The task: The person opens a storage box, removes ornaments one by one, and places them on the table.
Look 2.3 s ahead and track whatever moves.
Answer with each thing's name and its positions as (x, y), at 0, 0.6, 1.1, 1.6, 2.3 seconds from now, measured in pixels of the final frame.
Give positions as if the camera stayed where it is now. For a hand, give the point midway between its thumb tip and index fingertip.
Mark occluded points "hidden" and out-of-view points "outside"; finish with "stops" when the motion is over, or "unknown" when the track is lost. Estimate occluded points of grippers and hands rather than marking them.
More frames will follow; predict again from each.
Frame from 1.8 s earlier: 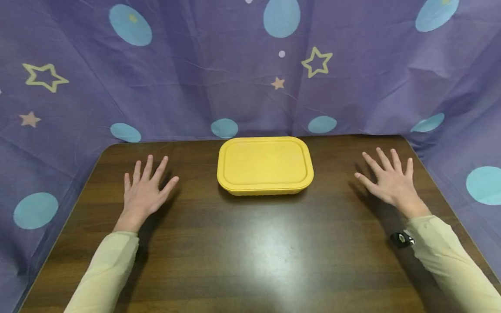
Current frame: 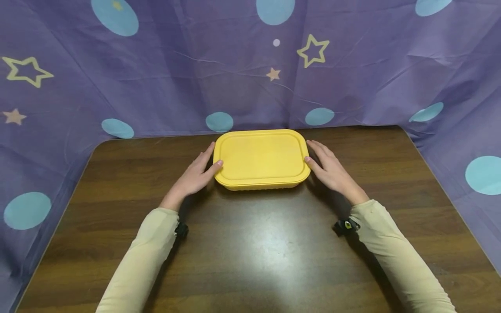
yellow box lid: (261, 156) (259, 153) (254, 143) (236, 141) (198, 153)
left hand: (211, 152) (210, 150) (203, 142) (183, 142) (146, 160)
right hand: (302, 149) (297, 147) (292, 137) (278, 136) (239, 145)

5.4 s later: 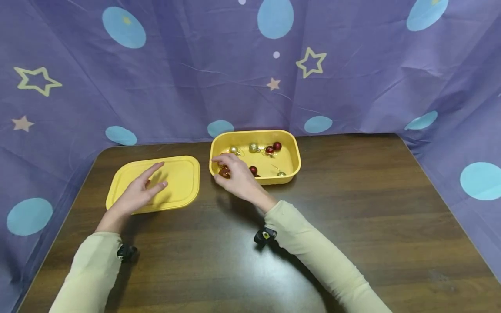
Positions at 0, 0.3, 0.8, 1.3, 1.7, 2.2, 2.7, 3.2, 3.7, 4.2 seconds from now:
large copper ball ornament: (224, 160) (224, 160) (224, 160) (223, 159) (223, 157) (230, 150) (248, 153) (271, 159) (298, 159) (320, 159)
left hand: (160, 172) (184, 166) (208, 156) (213, 156) stops
right hand: (207, 169) (217, 163) (218, 159) (217, 157) (218, 155) (225, 148) (244, 151) (267, 158) (295, 158) (317, 158)

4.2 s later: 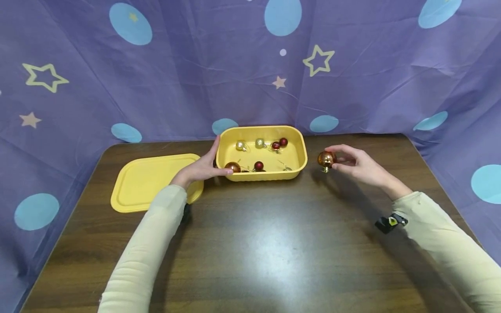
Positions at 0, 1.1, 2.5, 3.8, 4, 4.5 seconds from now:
large copper ball ornament: (326, 159) (315, 166) stops
small red ball ornament: (258, 165) (258, 165) (258, 165) (257, 165) (256, 164) (263, 155)
right hand: (323, 158) (313, 164) (265, 152) (249, 166) (249, 164) (256, 156)

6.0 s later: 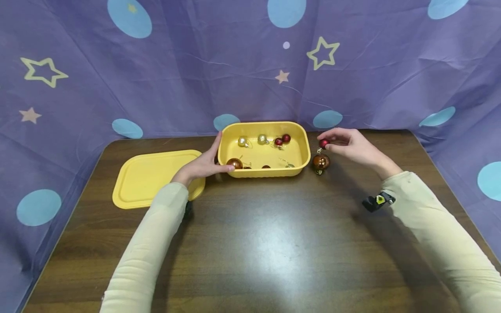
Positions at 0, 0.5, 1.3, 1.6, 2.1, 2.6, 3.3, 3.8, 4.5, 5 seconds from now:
small red ball ornament: (323, 143) (339, 153) (335, 164) (332, 163) stops
right hand: (317, 142) (332, 152) (329, 163) (327, 163) (326, 161) (324, 150) (296, 144) (274, 155) (255, 164) (254, 167)

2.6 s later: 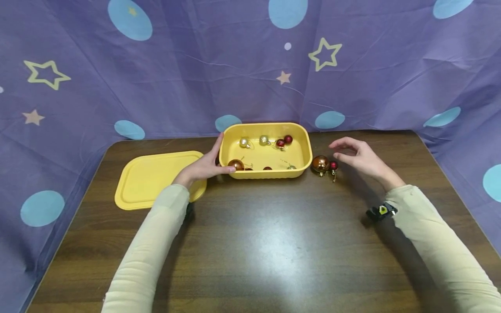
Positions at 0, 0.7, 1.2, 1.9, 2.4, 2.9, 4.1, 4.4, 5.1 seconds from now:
small red ball ornament: (267, 169) (267, 169) (267, 169) (267, 169) (264, 167) (263, 160) (294, 149) (308, 147) (335, 152)
right hand: (326, 151) (297, 146) (276, 157) (256, 166) (255, 168) (256, 160) (287, 150) (301, 149) (328, 150)

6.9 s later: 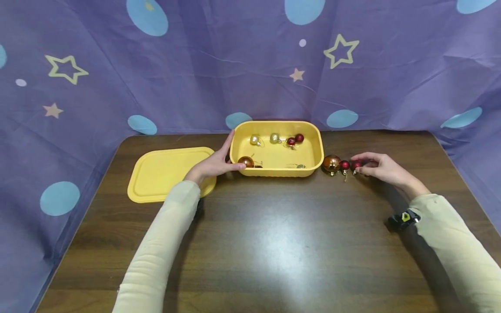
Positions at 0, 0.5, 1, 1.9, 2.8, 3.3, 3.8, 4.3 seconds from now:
small gold ball ornament: (301, 166) (301, 166) (301, 166) (301, 166) (301, 166) (289, 163) (283, 164) (288, 151)
right hand: (348, 164) (350, 164) (349, 164) (338, 149) (291, 156) (282, 162) (277, 165) (281, 149)

